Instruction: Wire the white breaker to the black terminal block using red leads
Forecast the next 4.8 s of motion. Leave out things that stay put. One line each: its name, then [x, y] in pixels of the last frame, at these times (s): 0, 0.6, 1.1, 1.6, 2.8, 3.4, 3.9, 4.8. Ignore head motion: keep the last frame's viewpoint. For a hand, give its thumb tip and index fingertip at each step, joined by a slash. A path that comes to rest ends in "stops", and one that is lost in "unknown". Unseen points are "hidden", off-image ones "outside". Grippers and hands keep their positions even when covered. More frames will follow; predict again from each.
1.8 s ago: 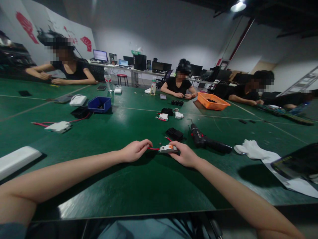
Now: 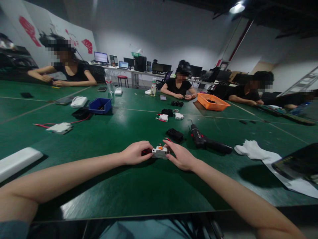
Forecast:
white circuit breaker with orange switch: [160, 153] [160, 152] [160, 152] [160, 153] [160, 153] [158, 148] [148, 132] [148, 130]
red lead with ring terminal: [148, 153] [147, 153] [147, 153] [147, 153] [147, 153] [146, 148] [138, 135] hidden
black cordless drill: [203, 140] [203, 140] [203, 140] [203, 140] [203, 140] [203, 140] [200, 139] [190, 146]
left hand: [152, 155]/[153, 153] [152, 155]/[153, 153] [152, 155]/[153, 153] [152, 155]/[153, 153] [152, 155]/[153, 153] [148, 149]/[150, 147] [142, 135]/[141, 133] [140, 133]/[141, 132]
right hand: [165, 157]/[162, 141] [167, 155]/[163, 145] [167, 155]/[162, 149] [167, 156]/[163, 150] [167, 156]/[164, 153] [179, 144]/[172, 141] [201, 146]/[203, 139] [186, 149]/[177, 151]

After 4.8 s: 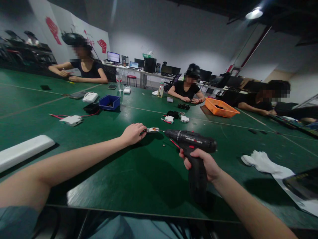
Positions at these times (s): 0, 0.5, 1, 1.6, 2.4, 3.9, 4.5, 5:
white circuit breaker with orange switch: [153, 130] [155, 134] [155, 134] [156, 134] [157, 137] [157, 140] [159, 146] [160, 147]
red lead with ring terminal: [174, 143] [174, 143] [174, 143] [174, 143] [174, 143] [180, 147] [177, 153] [178, 153]
black cordless drill: [195, 149] [189, 152] [190, 153] [193, 153] [204, 143] [210, 146] stops
left hand: [145, 132]/[146, 131] [147, 135]/[148, 133] [148, 136]/[148, 134] [147, 136]/[148, 134] [150, 139]/[151, 135] [149, 141]/[152, 137] [151, 146]/[155, 143] [151, 147]/[154, 143]
right hand: [190, 153]/[181, 153] [184, 159]/[173, 154] [182, 158]/[179, 162] [185, 156]/[179, 158] [203, 150]/[207, 135] [179, 149]/[178, 148] [175, 154]/[171, 153] [174, 153]/[170, 148]

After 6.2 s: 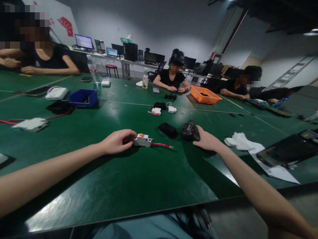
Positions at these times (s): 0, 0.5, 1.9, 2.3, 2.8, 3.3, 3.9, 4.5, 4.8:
red lead with ring terminal: [129, 139] hidden hidden hidden hidden hidden [103, 144] [106, 143] [105, 141]
black cordless drill: [190, 132] [189, 131] [194, 145] [194, 146] [194, 146] [201, 140] [197, 128] [196, 131] [204, 135]
left hand: [133, 143]/[137, 137] [135, 142]/[139, 131] [140, 142]/[142, 137] [139, 142]/[142, 137] [140, 142]/[142, 137] [138, 141]/[144, 135] [137, 140]/[141, 135] [142, 142]/[143, 141] [140, 143]/[141, 141]
right hand: [194, 142]/[195, 126] [188, 137]/[193, 122] [188, 149]/[183, 157] [188, 150]/[182, 158] [187, 150]/[182, 159] [194, 140]/[184, 146] [192, 132]/[198, 119] [195, 136]/[200, 124] [184, 138]/[179, 126]

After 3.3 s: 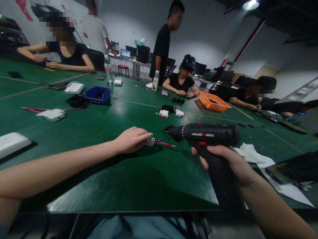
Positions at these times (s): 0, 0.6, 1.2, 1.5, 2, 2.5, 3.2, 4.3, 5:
black cordless drill: [213, 145] [204, 133] [203, 136] [212, 141] stops
black terminal block: [170, 129] [170, 129] [170, 129] [170, 129] [170, 129] [170, 129] [175, 134] [176, 143] [169, 146]
left hand: [146, 141]/[152, 135] [145, 139]/[149, 135] [149, 141]/[150, 141] [147, 142]/[149, 141] [148, 143]/[149, 141] [149, 143]/[150, 141] [148, 143]/[150, 141] [147, 139]/[147, 138] [146, 139]/[146, 138]
right hand: [205, 145]/[193, 150] [198, 137]/[205, 125] [201, 142]/[207, 130] [190, 142]/[187, 130] [169, 148]/[161, 137] [176, 150]/[173, 147] [182, 144]/[181, 137] [187, 136]/[188, 145] [180, 141]/[182, 152]

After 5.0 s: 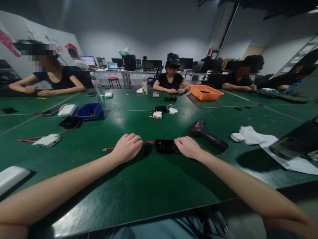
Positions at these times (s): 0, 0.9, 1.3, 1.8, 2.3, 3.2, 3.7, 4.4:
small silver screw: hidden hidden [179, 140] [181, 143] [179, 143] [156, 140] [155, 142] [154, 142]
right hand: [175, 139]/[180, 149] [185, 141]/[181, 139] [182, 141]/[178, 139] [183, 145]/[183, 144] [181, 145]/[181, 144] [160, 139]/[161, 139] [159, 141]/[160, 139] [156, 140]/[159, 138]

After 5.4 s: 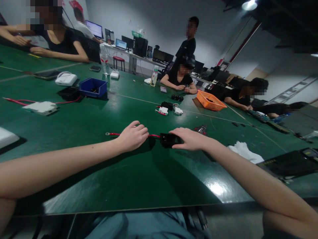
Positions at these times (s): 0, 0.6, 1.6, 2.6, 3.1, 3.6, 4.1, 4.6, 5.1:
black cordless drill: [201, 130] [203, 135] hidden [216, 142] stops
right hand: [173, 147]/[168, 134] [202, 142]/[206, 139] unknown

